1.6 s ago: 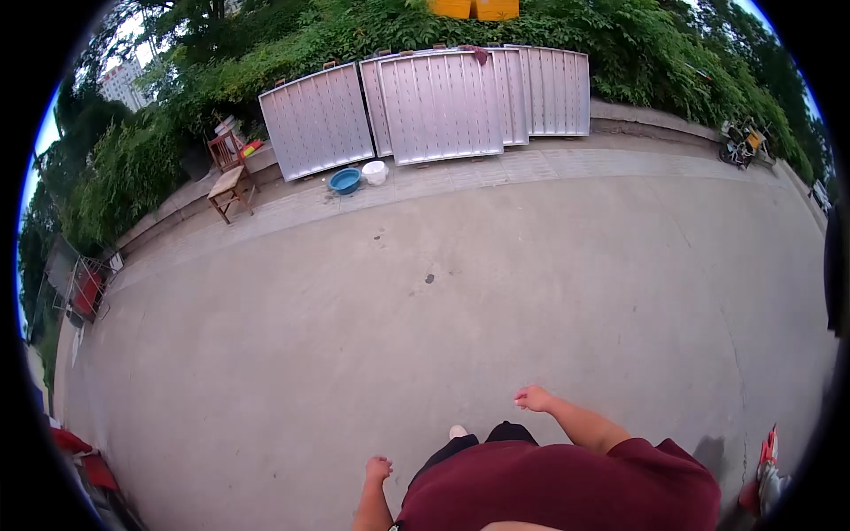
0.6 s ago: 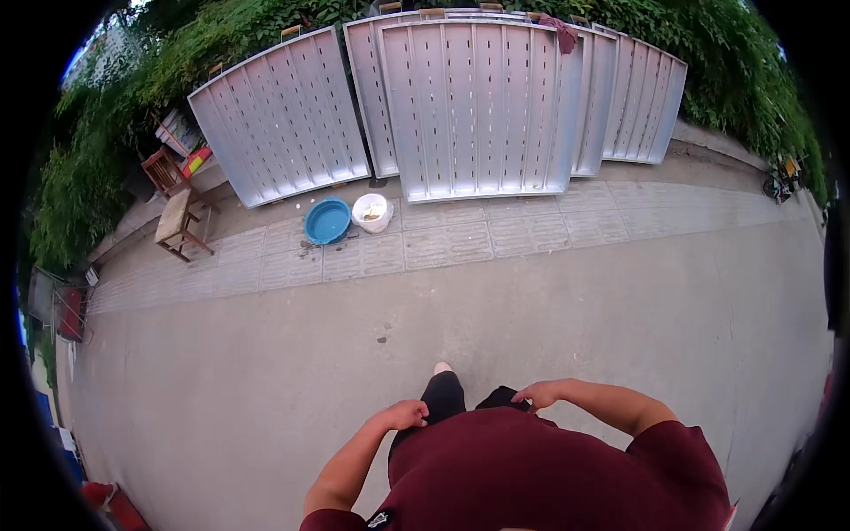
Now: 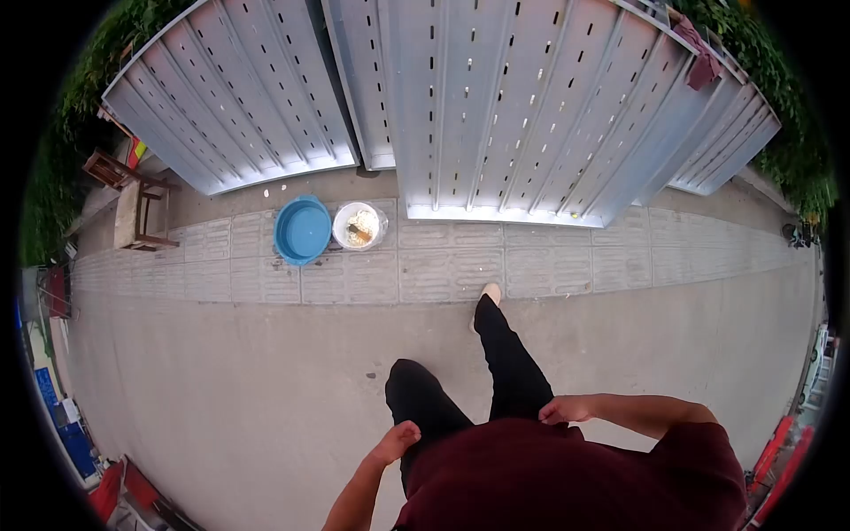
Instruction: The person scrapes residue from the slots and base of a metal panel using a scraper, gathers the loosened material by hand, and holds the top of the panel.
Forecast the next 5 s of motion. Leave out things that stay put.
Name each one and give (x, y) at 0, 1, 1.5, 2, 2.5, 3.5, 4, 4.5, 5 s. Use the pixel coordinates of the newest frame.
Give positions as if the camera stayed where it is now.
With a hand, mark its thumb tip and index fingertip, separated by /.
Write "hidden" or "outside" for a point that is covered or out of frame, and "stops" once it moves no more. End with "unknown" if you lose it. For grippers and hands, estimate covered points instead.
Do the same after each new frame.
metal scraper with wooden handle: (359, 231) (355, 224) (375, 211) (464, 184) (464, 180) (468, 117) (467, 146) (428, 130) (421, 117)
left hand: (422, 441)/(422, 440) (349, 239)/(340, 235) (360, 207)/(362, 207) (421, 204)/(424, 201) (424, 209)/(425, 207) (420, 221)/(421, 213) stops
right hand: (543, 420)/(544, 425) (359, 231)/(359, 225) (386, 213)/(386, 216) (462, 191)/(461, 193) (463, 187)/(460, 190) (467, 126)/(463, 127) (466, 149)/(460, 151) (433, 133)/(429, 135) (423, 122)/(420, 127)

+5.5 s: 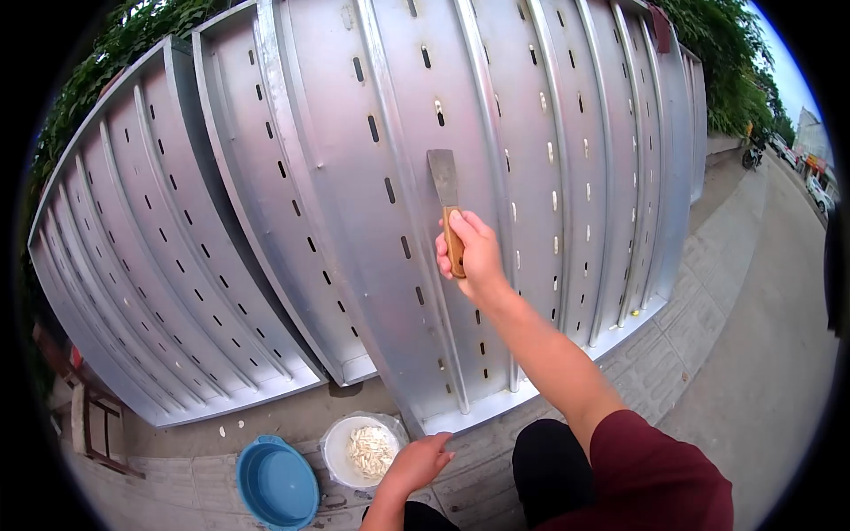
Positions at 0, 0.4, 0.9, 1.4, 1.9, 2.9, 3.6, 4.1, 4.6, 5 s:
metal scraper with wooden handle: (449, 204) (453, 109) (444, 72) (557, 328) (533, 371) (542, 351) (541, 353) (542, 349) (554, 346) (530, 264)
left hand: (453, 456)/(450, 437) (457, 455)/(454, 437) (457, 453)/(453, 436) (464, 457)/(461, 437) (471, 463)/(468, 445) stops
right hand: (453, 213)/(443, 226) (459, 127)/(450, 142) (449, 76)/(444, 101) (563, 336)/(556, 348) (537, 376)/(535, 389) (545, 361)/(545, 369) (544, 369)/(549, 368) (545, 365)/(553, 363) (556, 363)/(563, 361) (536, 274)/(530, 283)

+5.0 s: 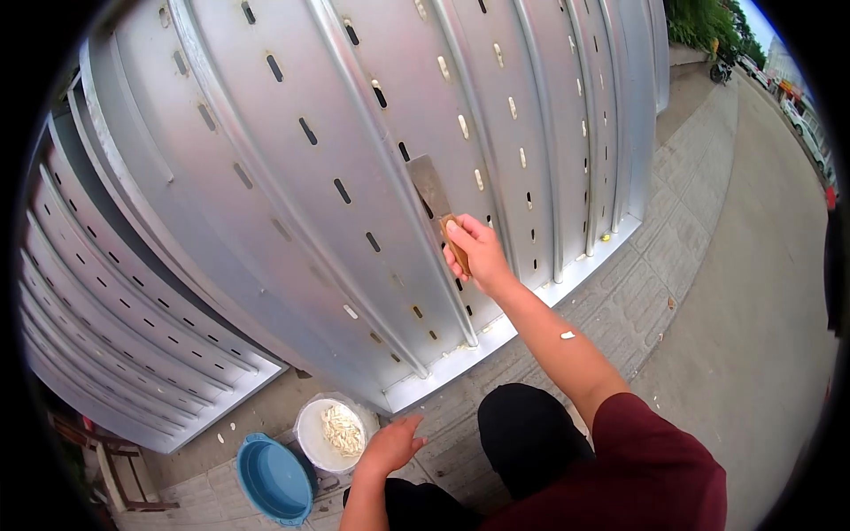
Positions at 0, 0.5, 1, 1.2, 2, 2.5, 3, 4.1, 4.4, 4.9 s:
metal scraper with wooden handle: (441, 212) (388, 84) outside (366, 8) outside (515, 269) (512, 296) (495, 236) (497, 248) (483, 194)
right hand: (450, 223)/(446, 235) (398, 92)/(396, 112) outside (374, 13)/(372, 35) outside/(413, 3) (523, 280)/(522, 294) (519, 302)/(519, 319) (504, 240)/(498, 262) (504, 245)/(499, 269) (497, 202)/(492, 229)

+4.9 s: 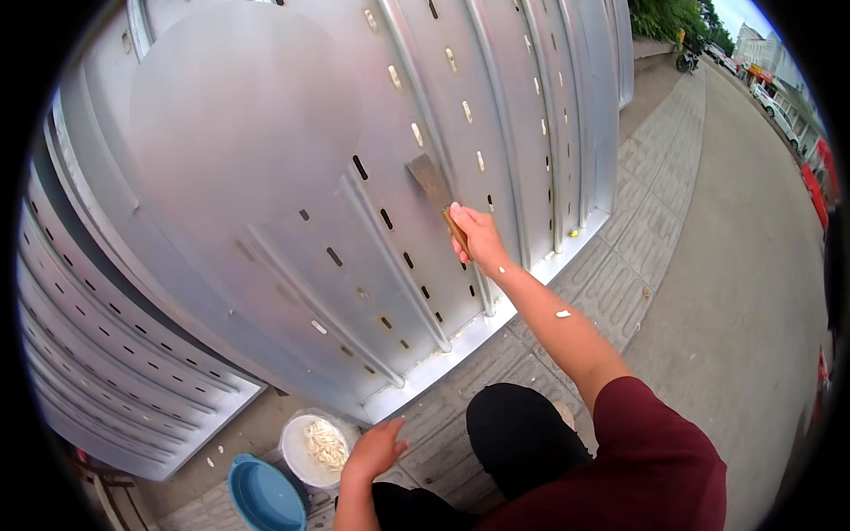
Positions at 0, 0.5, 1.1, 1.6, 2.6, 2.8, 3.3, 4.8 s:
metal scraper with wooden handle: (441, 200) (420, 140) (411, 119) (386, 59) (420, 149) (478, 286) (513, 272) (474, 88)
left hand: (408, 444)/(402, 422) (405, 443)/(397, 422) (406, 441)/(399, 420) (408, 442)/(401, 421) (403, 446)/(396, 425) (405, 443)/(398, 424) (304, 268)/(265, 243) (366, 170)/(352, 134)
right hand: (456, 207)/(453, 235) (431, 140)/(434, 174) (426, 119)/(430, 152) (403, 66)/(406, 98) (428, 160)/(424, 177) (486, 291)/(486, 309) (519, 275)/(517, 293) (489, 106)/(479, 119)

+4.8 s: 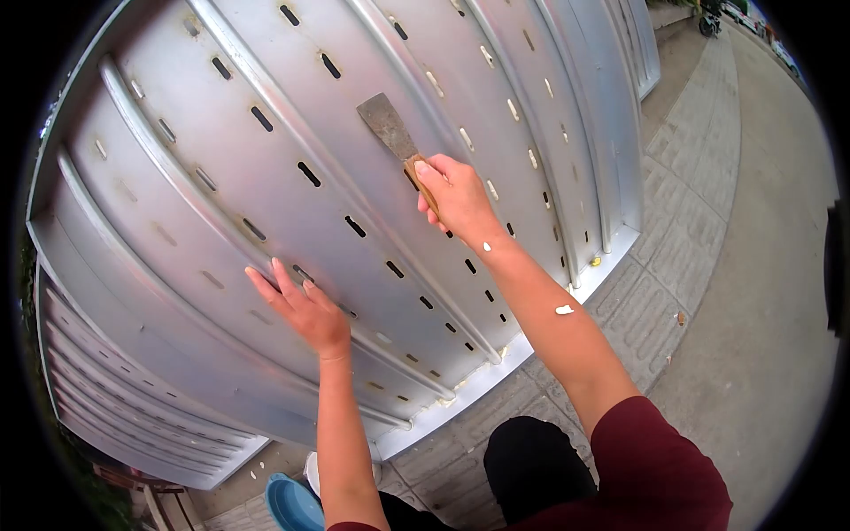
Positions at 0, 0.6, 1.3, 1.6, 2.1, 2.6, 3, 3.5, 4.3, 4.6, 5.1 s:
metal scraper with wooden handle: (406, 154) (396, 143) (321, 70) (480, 251) (531, 336) (504, 313) (547, 318) (543, 289) (517, 210) (517, 199) (509, 197)
left hand: (303, 283)/(274, 258) (303, 284)/(278, 260) (304, 285)/(282, 259) (309, 281)/(289, 255) stops
right hand: (427, 175)/(422, 190) (411, 153)/(406, 173) (339, 70)/(342, 99) (492, 265)/(494, 278) (538, 343)/(542, 355) (513, 316)/(516, 333) (554, 324)/(549, 340) (549, 291)/(543, 305) (527, 211)/(529, 240) (529, 203)/(532, 234) (521, 216)/(519, 234)

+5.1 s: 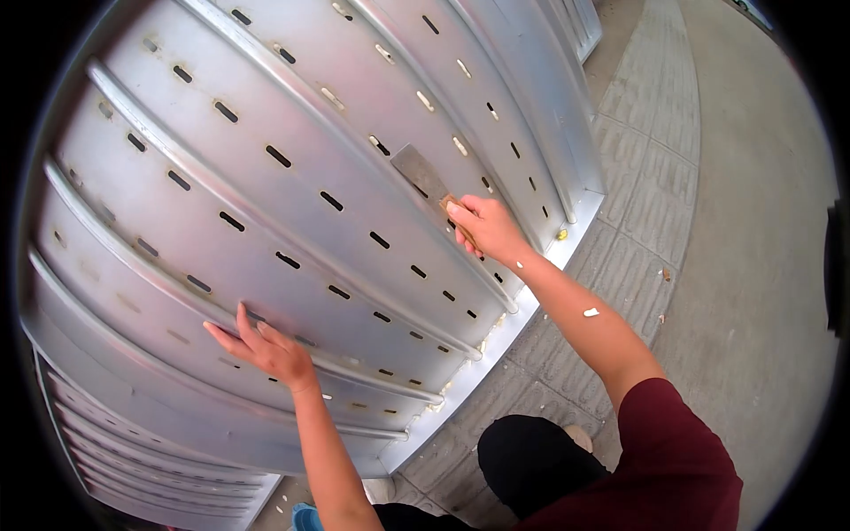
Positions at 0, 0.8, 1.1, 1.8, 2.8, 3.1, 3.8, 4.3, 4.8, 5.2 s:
metal scraper with wooden handle: (437, 194) (329, 82) (307, 54) (530, 300) (496, 198) (468, 147) (419, 86) (411, 75) (421, 91) (465, 172)
right hand: (453, 211)/(458, 229) (339, 92)/(352, 120) (322, 69)/(335, 96) (538, 309)/(548, 317) (502, 198)/(509, 221) (478, 154)/(485, 180) (431, 88)/(444, 121) (423, 78)/(442, 111) (430, 90)/(447, 123) (480, 181)/(486, 199)

